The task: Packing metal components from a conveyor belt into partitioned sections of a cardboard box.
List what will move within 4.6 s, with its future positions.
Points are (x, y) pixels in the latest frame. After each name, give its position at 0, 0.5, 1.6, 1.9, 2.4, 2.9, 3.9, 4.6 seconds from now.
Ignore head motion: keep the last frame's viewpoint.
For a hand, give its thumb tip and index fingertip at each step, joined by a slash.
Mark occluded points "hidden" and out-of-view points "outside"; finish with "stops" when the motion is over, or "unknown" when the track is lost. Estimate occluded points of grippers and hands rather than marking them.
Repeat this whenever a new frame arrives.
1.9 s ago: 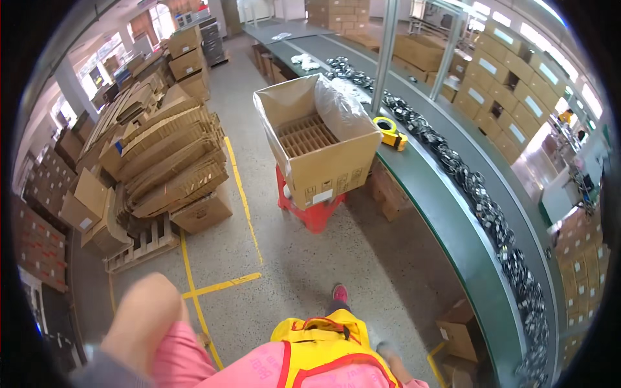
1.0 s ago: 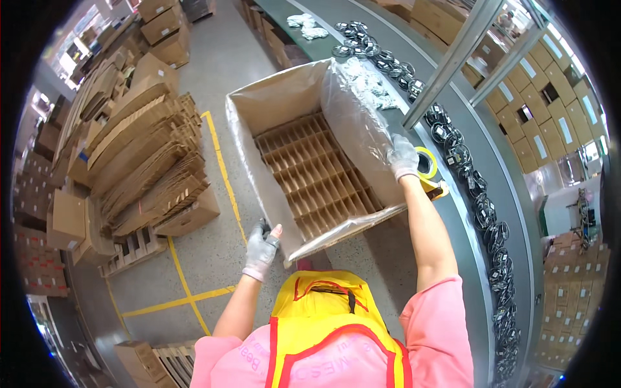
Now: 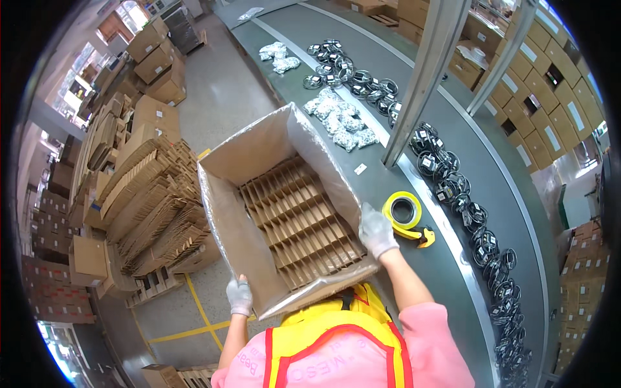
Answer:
large cardboard box with dividers: (291, 213) (283, 194) (326, 221) (304, 208) (268, 175) (261, 141) stops
left hand: (242, 277)/(242, 276) (229, 261)/(244, 266) (196, 196)/(198, 196) (216, 167)/(219, 168) (244, 118)/(246, 120) (280, 102)/(286, 99) (293, 99)/(302, 96) (293, 99)/(303, 96)
right hand: (362, 219)/(365, 211) (352, 181)/(355, 169) (414, 238)/(425, 232) (370, 211)/(392, 200) (262, 181)/(267, 186) (249, 122)/(262, 125) (221, 22)/(230, 11) (230, 23)/(232, 24)

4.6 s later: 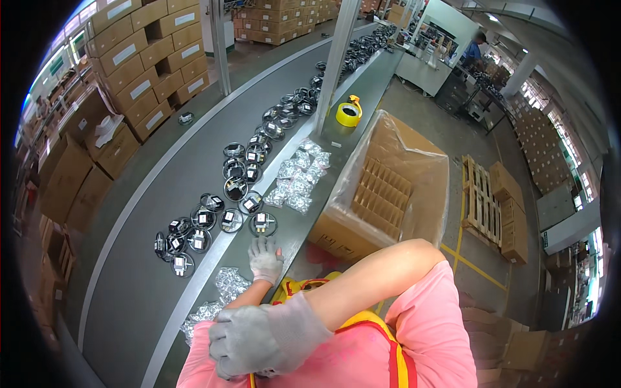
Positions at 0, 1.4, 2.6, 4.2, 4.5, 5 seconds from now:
bunch of ring-shaped metal components: hidden hidden (162, 261) (146, 259) (137, 271) (137, 271)
bunch of ring-shaped metal components: hidden hidden hidden (169, 204) (169, 231) (170, 208)
ring-shaped metal component: hidden hidden (159, 289) (128, 298) stops
left hand: (279, 252)/(271, 240) (195, 251)/(193, 237) (160, 291)/(153, 290) (148, 250)/(148, 243) (133, 287)/(119, 285) (147, 284)/(133, 281)
right hand: (250, 368)/(249, 362) (229, 214)/(229, 196) (179, 205)/(175, 194) (177, 216)/(174, 209) (179, 236)/(176, 233) (176, 214)/(177, 215)

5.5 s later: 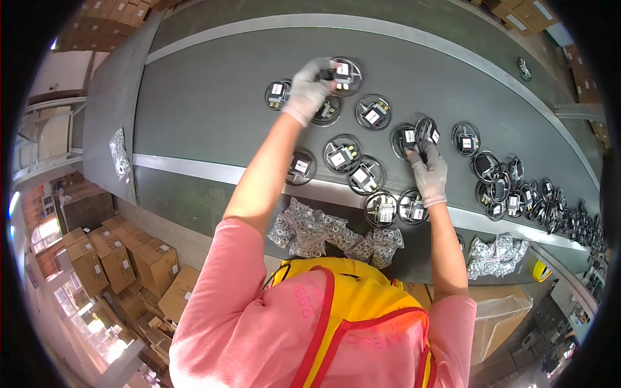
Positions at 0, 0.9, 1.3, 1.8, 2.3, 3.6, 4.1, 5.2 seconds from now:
bunch of ring-shaped metal components: (343, 76) (265, 127) (275, 155) (292, 142) (402, 156) (373, 185) (310, 93) (325, 114)
bunch of ring-shaped metal components: (426, 135) (383, 162) (416, 148) (434, 156) (444, 146) (433, 223) (457, 146) (376, 178)
left hand: (334, 83)/(336, 69) (265, 150)/(264, 136) (275, 176)/(274, 169) (306, 154)/(305, 147) (382, 164)/(384, 160) (371, 210)/(374, 202) (326, 108)/(320, 99) (329, 123)/(328, 115)
right hand: (410, 158)/(417, 146) (392, 190)/(386, 176) (401, 172)/(408, 160) (427, 178)/(432, 166) (424, 159)/(432, 156) (421, 230)/(426, 224) (440, 159)/(448, 156) (372, 200)/(380, 187)

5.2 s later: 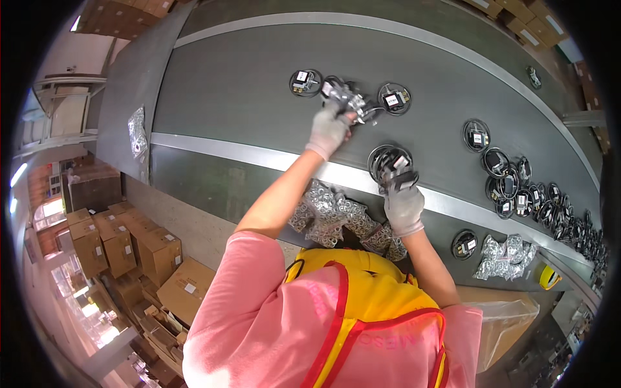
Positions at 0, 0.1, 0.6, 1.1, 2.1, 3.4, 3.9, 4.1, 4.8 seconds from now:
bunch of ring-shaped metal components: (347, 99) (324, 90) (288, 79) (296, 61) (489, 307) (490, 283) (490, 288) (492, 282) (493, 281)
bunch of ring-shaped metal components: (392, 167) (390, 168) (437, 163) (495, 269) (472, 326) (473, 307) (472, 313) (472, 312) (479, 305)
left hand: (350, 111)/(349, 104) (329, 95)/(330, 94) (310, 98)/(296, 90) (312, 73)/(300, 52) (482, 316)/(488, 305) (490, 278)/(494, 274) (493, 281)/(498, 274) (485, 282)/(492, 275) (493, 279)/(495, 274)
right hand: (387, 188)/(395, 176) (385, 192)/(390, 182) (425, 179)/(424, 182) (474, 275)/(479, 270) (474, 318)/(473, 319) (468, 321)/(463, 315) (472, 318)/(466, 315) (466, 325)/(465, 320) (478, 304)/(479, 304)

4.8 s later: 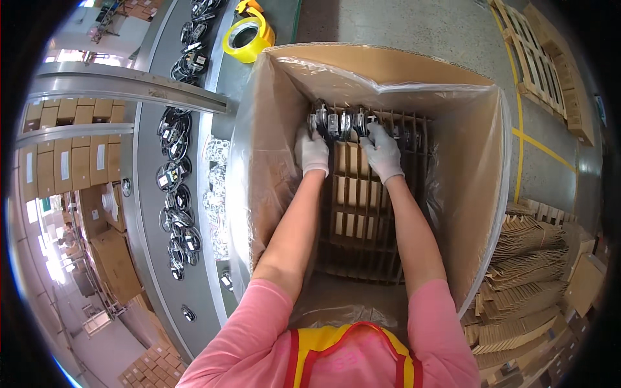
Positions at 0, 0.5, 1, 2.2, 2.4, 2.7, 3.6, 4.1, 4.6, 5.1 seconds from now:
bunch of ring-shaped metal components: (330, 123) (327, 121) (335, 121) (324, 119) (321, 119) (324, 118) (319, 123) (325, 125) (333, 136) hidden
bunch of ring-shaped metal components: (380, 128) (373, 129) (377, 129) (369, 130) (366, 129) (369, 132) (363, 126) (379, 134) (379, 134) hidden
left hand: (324, 130)/(318, 126) (318, 129)/(309, 117) (336, 135)/(331, 118) (335, 132)/(327, 127) (322, 129)/(317, 131) (339, 128)/(324, 118) (317, 136)/(312, 123) (330, 136)/(325, 126) (310, 148)/(301, 136) (267, 205)/(244, 185)
right hand: (376, 135)/(381, 126) (355, 133)/(364, 125) (361, 138)/(366, 135) (350, 131)/(356, 121) (347, 134)/(347, 123) (352, 141)/(352, 130) (342, 122)/(345, 115) (352, 182)/(350, 169) (348, 233)/(350, 215) (361, 219)/(368, 201)

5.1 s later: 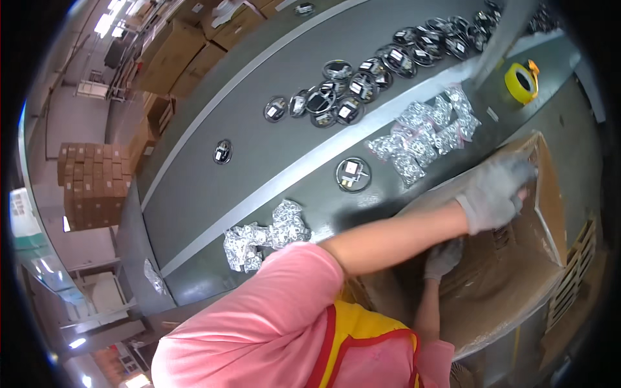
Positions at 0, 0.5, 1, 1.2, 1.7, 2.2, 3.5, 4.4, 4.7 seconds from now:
ring-shaped metal component: (222, 151) (222, 151) (220, 148) (215, 150) (212, 152) (212, 152) (212, 152) (187, 151) (209, 158)
ring-shaped metal component: hidden hidden (270, 139) (270, 143) (309, 119) (300, 109) stops
ring-shaped metal component: hidden hidden (200, 161) (200, 161) (203, 167) (214, 173) (188, 179) hidden hidden
ring-shaped metal component: (353, 174) (353, 174) (353, 174) (353, 174) (353, 174) (353, 174) (329, 122) (261, 134) (271, 129)
left hand: (516, 190)/(525, 170) (308, 115)/(312, 97) (230, 156)/(227, 148) (229, 159)/(224, 153) (258, 180)/(250, 161) (251, 172)/(247, 165) (225, 192)/(224, 187) (205, 157)/(203, 152) (221, 168)/(220, 164)
right hand: (444, 241)/(461, 236) (410, 88)/(418, 82) (278, 140)/(281, 131) (281, 139)/(282, 131) (321, 118)/(324, 117) (335, 129)/(338, 117) (335, 138)/(326, 124) (265, 153)/(265, 148) (276, 151)/(280, 148)

